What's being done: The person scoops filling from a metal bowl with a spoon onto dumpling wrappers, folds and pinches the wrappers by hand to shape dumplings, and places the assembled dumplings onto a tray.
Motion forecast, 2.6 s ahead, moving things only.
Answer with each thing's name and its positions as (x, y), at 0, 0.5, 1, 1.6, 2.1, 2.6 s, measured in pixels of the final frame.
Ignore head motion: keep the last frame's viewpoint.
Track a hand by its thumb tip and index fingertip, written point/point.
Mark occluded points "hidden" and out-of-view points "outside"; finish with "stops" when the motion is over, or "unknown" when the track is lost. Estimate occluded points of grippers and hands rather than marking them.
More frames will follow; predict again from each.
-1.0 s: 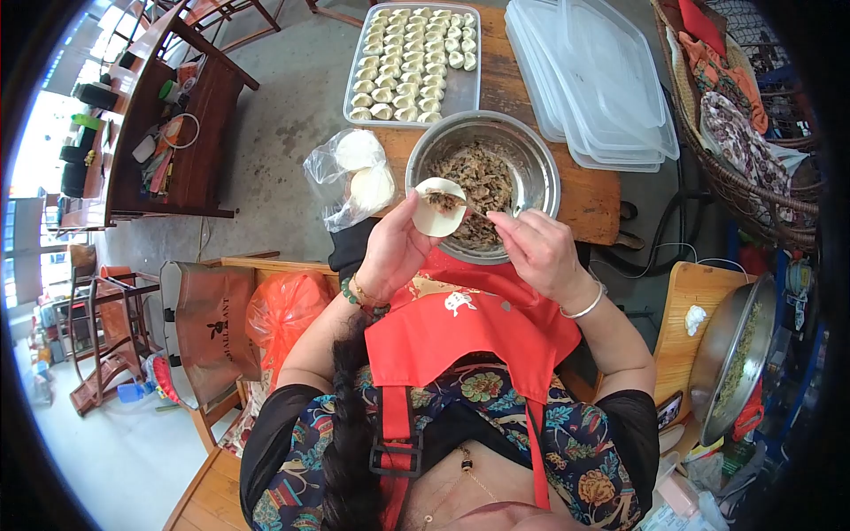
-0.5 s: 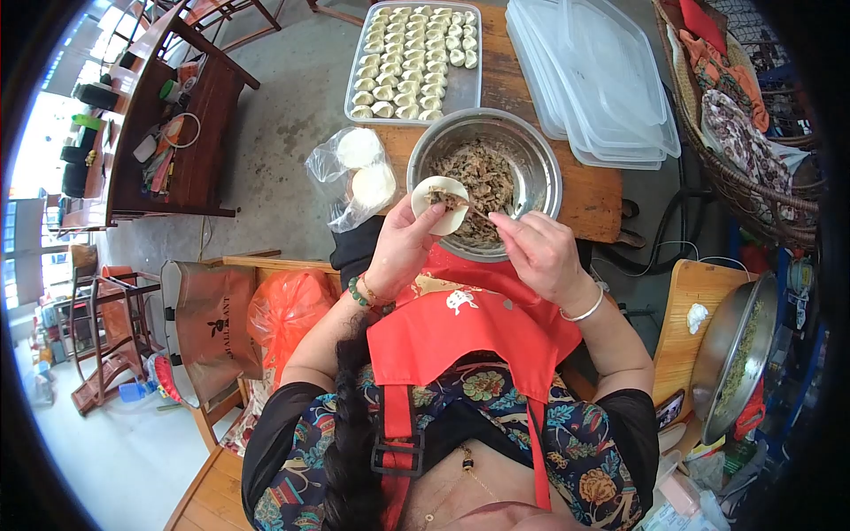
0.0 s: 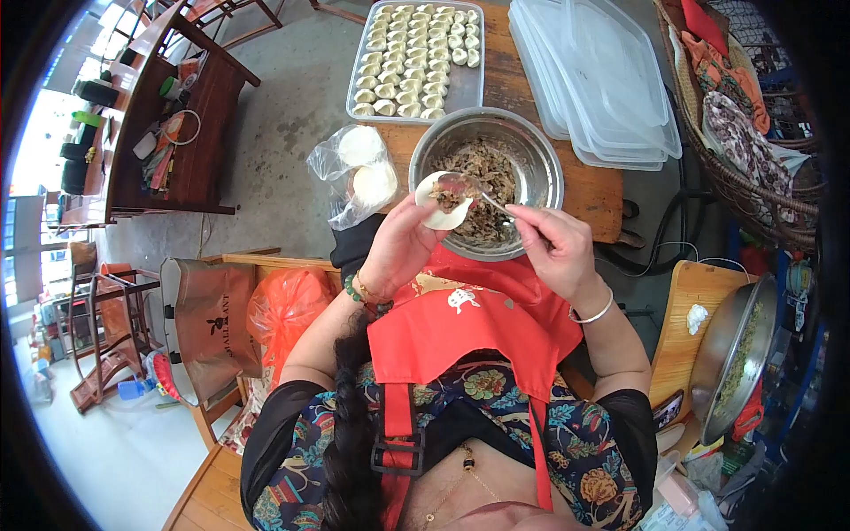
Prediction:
round dumpling wrapper with filling: (444, 202) (452, 205) (466, 212) (463, 214) (425, 243) (418, 250)
metal spoon: (483, 196) (482, 211) (499, 194) (501, 192) (474, 208) (465, 226)
left hand: (432, 200)/(449, 179) (426, 188)/(455, 184) (442, 197)/(466, 192) (442, 198)/(464, 194) (414, 217)/(432, 228) (408, 223)/(425, 233)
right hand: (520, 223)/(514, 207) (516, 240)/(505, 218) (529, 217)/(525, 195) (527, 214)/(523, 203) (500, 220)/(492, 209) (490, 239)/(485, 234)

